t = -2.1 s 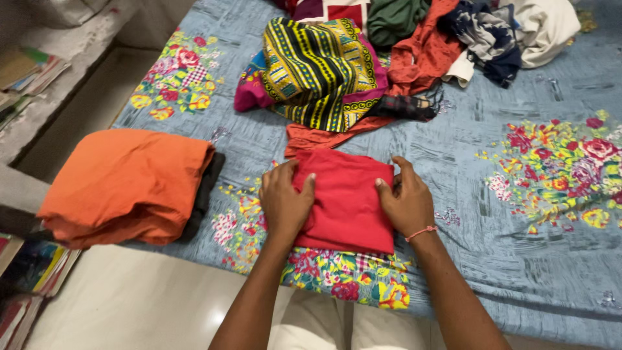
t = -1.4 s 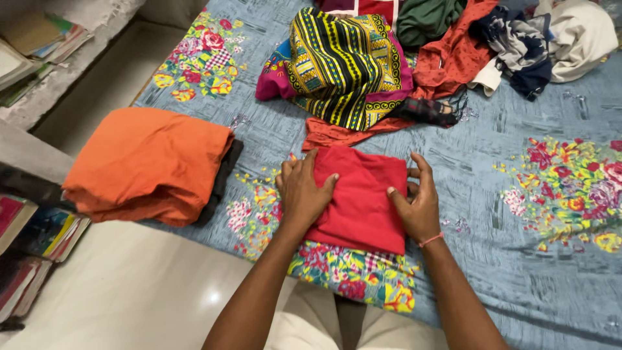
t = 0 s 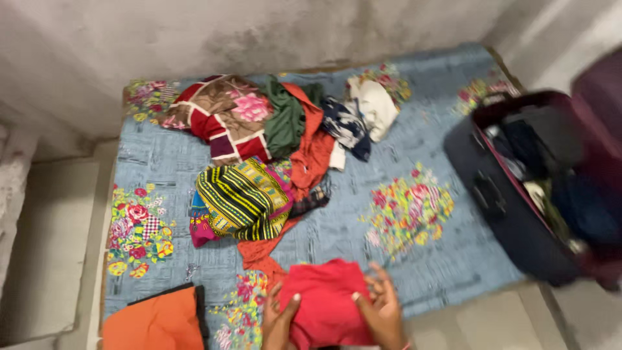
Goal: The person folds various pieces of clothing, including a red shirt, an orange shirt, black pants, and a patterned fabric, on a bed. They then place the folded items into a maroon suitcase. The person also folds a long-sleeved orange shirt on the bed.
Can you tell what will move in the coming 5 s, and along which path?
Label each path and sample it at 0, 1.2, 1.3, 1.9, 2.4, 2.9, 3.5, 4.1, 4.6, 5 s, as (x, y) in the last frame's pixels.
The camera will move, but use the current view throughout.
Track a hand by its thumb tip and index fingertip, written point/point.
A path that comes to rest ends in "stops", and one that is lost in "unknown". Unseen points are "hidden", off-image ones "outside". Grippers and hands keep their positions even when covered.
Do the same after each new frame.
folded red shirt: (326, 303) outside outside outside (618, 249) (581, 238) (557, 238) outside stops
left hand: (298, 298)/(279, 281) (610, 313)/(603, 245) outside outside (605, 223)/(621, 190) (555, 244)/(578, 215) (537, 252)/(561, 227) (618, 273)/outside outside outside/(621, 300)
right hand: (353, 296)/(373, 264) outside outside outside (613, 285)/(614, 275) (565, 266)/(592, 255) (546, 266)/(556, 246) outside outside outside

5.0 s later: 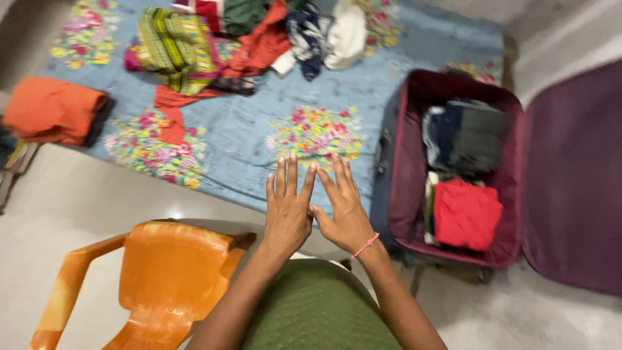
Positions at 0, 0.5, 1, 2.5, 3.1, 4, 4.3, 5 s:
folded orange shirt: (53, 111) (53, 111) (53, 111) (53, 111) (53, 111) (89, 144) (89, 145) (47, 126)
left hand: (307, 208)/(312, 166) (197, 185)/(172, 150) (140, 142)/(110, 117) (10, 127)/outside (11, 135)/outside (68, 143)/(74, 138) (66, 142)/(73, 137) (31, 132)/(39, 124)
right hand: (313, 209)/(318, 168) (198, 185)/(174, 148) (139, 139)/(117, 116) (10, 133)/outside (86, 140)/(84, 125) (96, 148)/(118, 144) (98, 145)/(117, 142) (40, 130)/(56, 122)

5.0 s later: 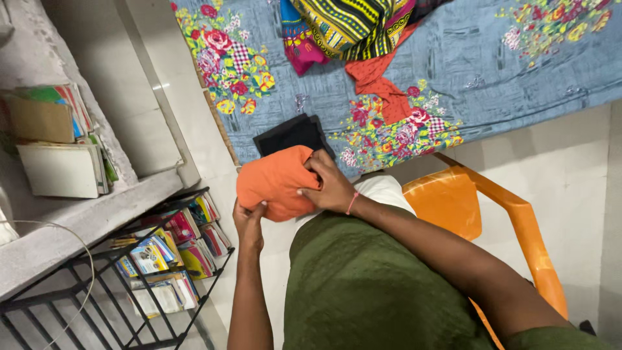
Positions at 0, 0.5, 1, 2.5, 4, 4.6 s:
folded orange shirt: (278, 182) (333, 142) (498, 109) outside outside outside
left hand: (265, 201)/(254, 187) (301, 160)/(281, 125) (485, 94)/(477, 53) outside outside outside
right hand: (301, 191)/(305, 169) (378, 131)/(385, 94) (565, 108)/(526, 91) outside outside outside

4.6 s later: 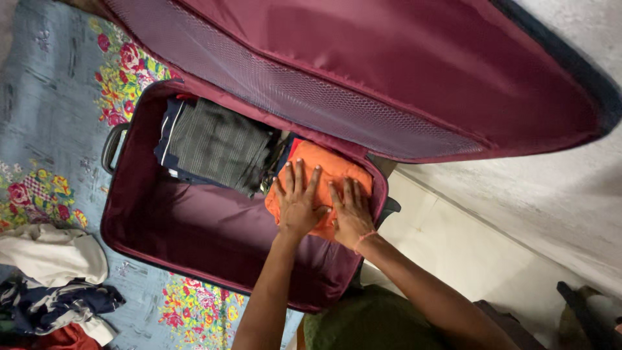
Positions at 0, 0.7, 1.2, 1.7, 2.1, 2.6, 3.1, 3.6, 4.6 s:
folded orange shirt: (321, 188) (314, 197) (349, 195) stops
left hand: (328, 211)/(319, 165) (319, 209)/(308, 174) (372, 264)/(356, 230) (427, 343)/(404, 325) outside outside outside outside outside
right hand: (327, 224)/(332, 179) (339, 218)/(323, 184) (373, 257)/(354, 225) (428, 337)/(405, 325) outside outside outside outside outside

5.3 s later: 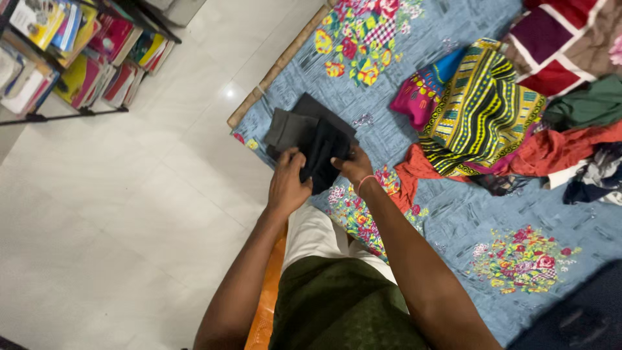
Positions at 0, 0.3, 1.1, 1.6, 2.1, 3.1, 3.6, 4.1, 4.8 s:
folded black pants: (326, 154) (329, 158) (402, 225) (493, 303) outside outside outside outside outside
left hand: (310, 178)/(302, 162) (316, 192)/(311, 177) (397, 267)/(416, 231) outside/(550, 342) outside outside outside outside outside
right hand: (334, 161)/(344, 145) (340, 167)/(342, 158) (457, 282)/(449, 242) outside outside outside outside outside outside

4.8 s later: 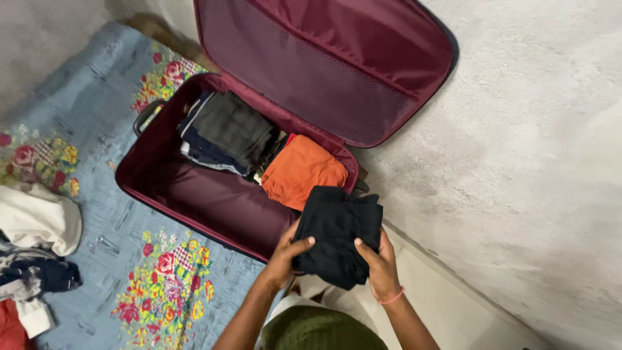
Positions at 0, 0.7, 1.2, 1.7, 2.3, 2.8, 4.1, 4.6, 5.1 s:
folded black pants: (337, 235) (344, 211) (339, 199) (321, 191) (325, 197) (323, 196) (352, 152) stops
left hand: (314, 241)/(319, 214) (335, 205)/(329, 191) (326, 200)/(312, 181) (310, 195)/(297, 168) (325, 213)/(326, 180) (331, 211)/(318, 177) (341, 316)/(297, 327) outside outside
right hand: (357, 241)/(360, 218) (364, 215)/(361, 186) (362, 212)/(353, 182) (331, 200)/(337, 185) (337, 222)/(332, 185) (341, 217)/(333, 185) (347, 306)/(320, 302) outside outside

